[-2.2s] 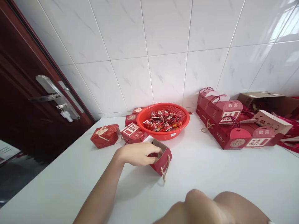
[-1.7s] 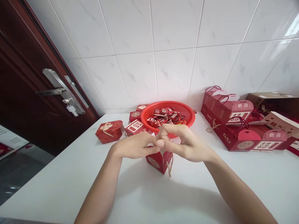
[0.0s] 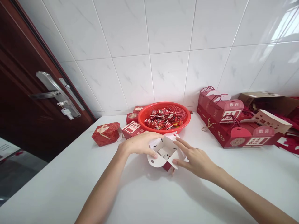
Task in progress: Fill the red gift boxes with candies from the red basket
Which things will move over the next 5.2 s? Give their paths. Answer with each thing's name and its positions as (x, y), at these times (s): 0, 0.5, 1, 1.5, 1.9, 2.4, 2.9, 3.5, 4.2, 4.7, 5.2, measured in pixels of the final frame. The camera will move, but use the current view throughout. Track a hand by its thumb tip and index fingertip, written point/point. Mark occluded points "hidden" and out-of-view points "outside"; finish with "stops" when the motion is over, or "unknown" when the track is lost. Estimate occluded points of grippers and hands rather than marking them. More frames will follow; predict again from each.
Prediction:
handful of red and white wrapped candies: hidden hidden hidden (166, 110) (171, 108) (177, 108) (177, 108) (174, 109) (177, 107) stops
left hand: (156, 158)/(164, 136) (161, 120)/(164, 118) (160, 123)/(162, 121) (166, 115)/(167, 114) (166, 115)/(167, 113) (162, 114)/(165, 115) (170, 124)/(170, 118) (164, 110)/(166, 109) (169, 112)/(174, 105) (167, 129)/(167, 128) (163, 113)/(161, 114)
right hand: (174, 160)/(172, 144) (175, 115)/(173, 116) (168, 114)/(167, 114) (167, 113)/(167, 113) (173, 108)/(175, 110) (177, 106)/(178, 107) (175, 106)/(177, 108) (172, 107)/(175, 109) (178, 103)/(180, 104) (180, 104)/(182, 104) (177, 105)/(178, 105)

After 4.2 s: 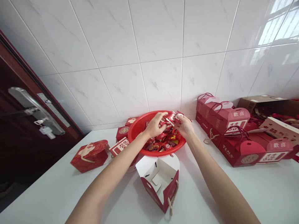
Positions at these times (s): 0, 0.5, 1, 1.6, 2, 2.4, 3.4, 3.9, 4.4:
dark red gift box with gold emblem and tan rope handles: (159, 182) (159, 182) (159, 182) (159, 182) (159, 182) (159, 182) (160, 186) (158, 193) (159, 195)
handful of red and white wrapped candies: (174, 119) (177, 119) (174, 121) (173, 119) (172, 120) (173, 120) (160, 160) (153, 173) (148, 186)
left hand: (165, 125)/(170, 117) (164, 144)/(165, 143) (159, 125)/(157, 127) (157, 120)/(161, 121) (157, 132)/(161, 126) (160, 139)/(163, 134) (151, 173)/(152, 166) (145, 208)/(149, 177) unknown
right hand: (175, 115)/(178, 115) (177, 116)/(179, 116) (174, 117)/(175, 117) (172, 118)/(173, 114) (172, 118)/(173, 116) (172, 118)/(173, 116) (163, 154)/(158, 147) (161, 169)/(149, 169) (155, 175)/(147, 176)

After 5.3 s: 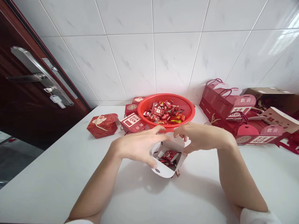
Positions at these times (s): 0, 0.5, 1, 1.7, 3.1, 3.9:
dark red gift box with gold emblem and tan rope handles: (168, 157) (173, 158) (172, 156) (170, 153) (176, 148) (253, 129)
left hand: (156, 166)/(171, 143) (168, 167)/(177, 149) (170, 155)/(168, 143) (172, 154)/(167, 143) (180, 128)/(181, 112) (174, 120)/(174, 115)
right hand: (184, 151)/(176, 142) (189, 152)/(185, 140) (180, 147)/(180, 142) (187, 151)/(186, 155) (171, 130)/(176, 112) (283, 107)/outside

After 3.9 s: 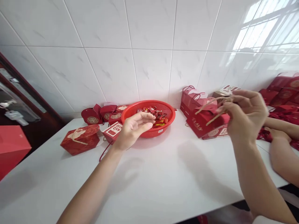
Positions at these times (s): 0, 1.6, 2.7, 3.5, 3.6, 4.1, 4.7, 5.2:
dark red gift box with gold emblem and tan rope handles: (211, 123) (233, 137) (232, 133) stops
red gift box with white double-happiness label and red cord: (114, 133) (119, 137) (144, 157) (150, 159) (150, 159) (151, 163) (151, 157) (153, 157)
left hand: (154, 124)/(154, 119) (128, 133)/(122, 129) (141, 136)/(146, 139) (152, 136)/(148, 142) (153, 134)/(148, 143) (141, 155)/(145, 147) (135, 153)/(144, 136) (147, 131)/(149, 129)
right hand: (224, 105)/(233, 96) (217, 106)/(217, 106) (144, 149)/(152, 154) (157, 150)/(157, 149) (160, 146)/(159, 148) (161, 163)/(165, 147) (161, 148)/(167, 143) (156, 111)/(157, 111)

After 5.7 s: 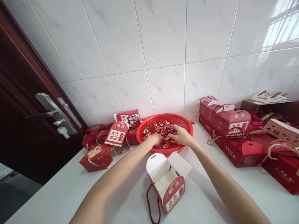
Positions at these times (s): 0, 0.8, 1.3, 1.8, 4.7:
handful of red, white and gold wrapped candies: hidden (165, 128) (178, 127) (178, 127) (180, 121)
right hand: (168, 135)/(169, 130) (167, 133)/(168, 127) (177, 124)/(178, 119) (177, 125)/(179, 120) (181, 120)/(177, 120)

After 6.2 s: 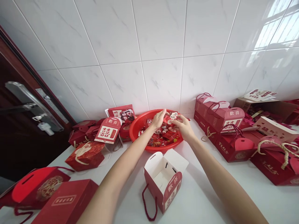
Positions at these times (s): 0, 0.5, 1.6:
handful of red, white and gold wrapped candies: (172, 118) (178, 117) (169, 124)
left hand: (166, 109)/(169, 116) (166, 141)/(168, 136) (152, 121)/(149, 125)
right hand: (169, 120)/(173, 118) (174, 116)/(177, 118) (166, 123)/(171, 126)

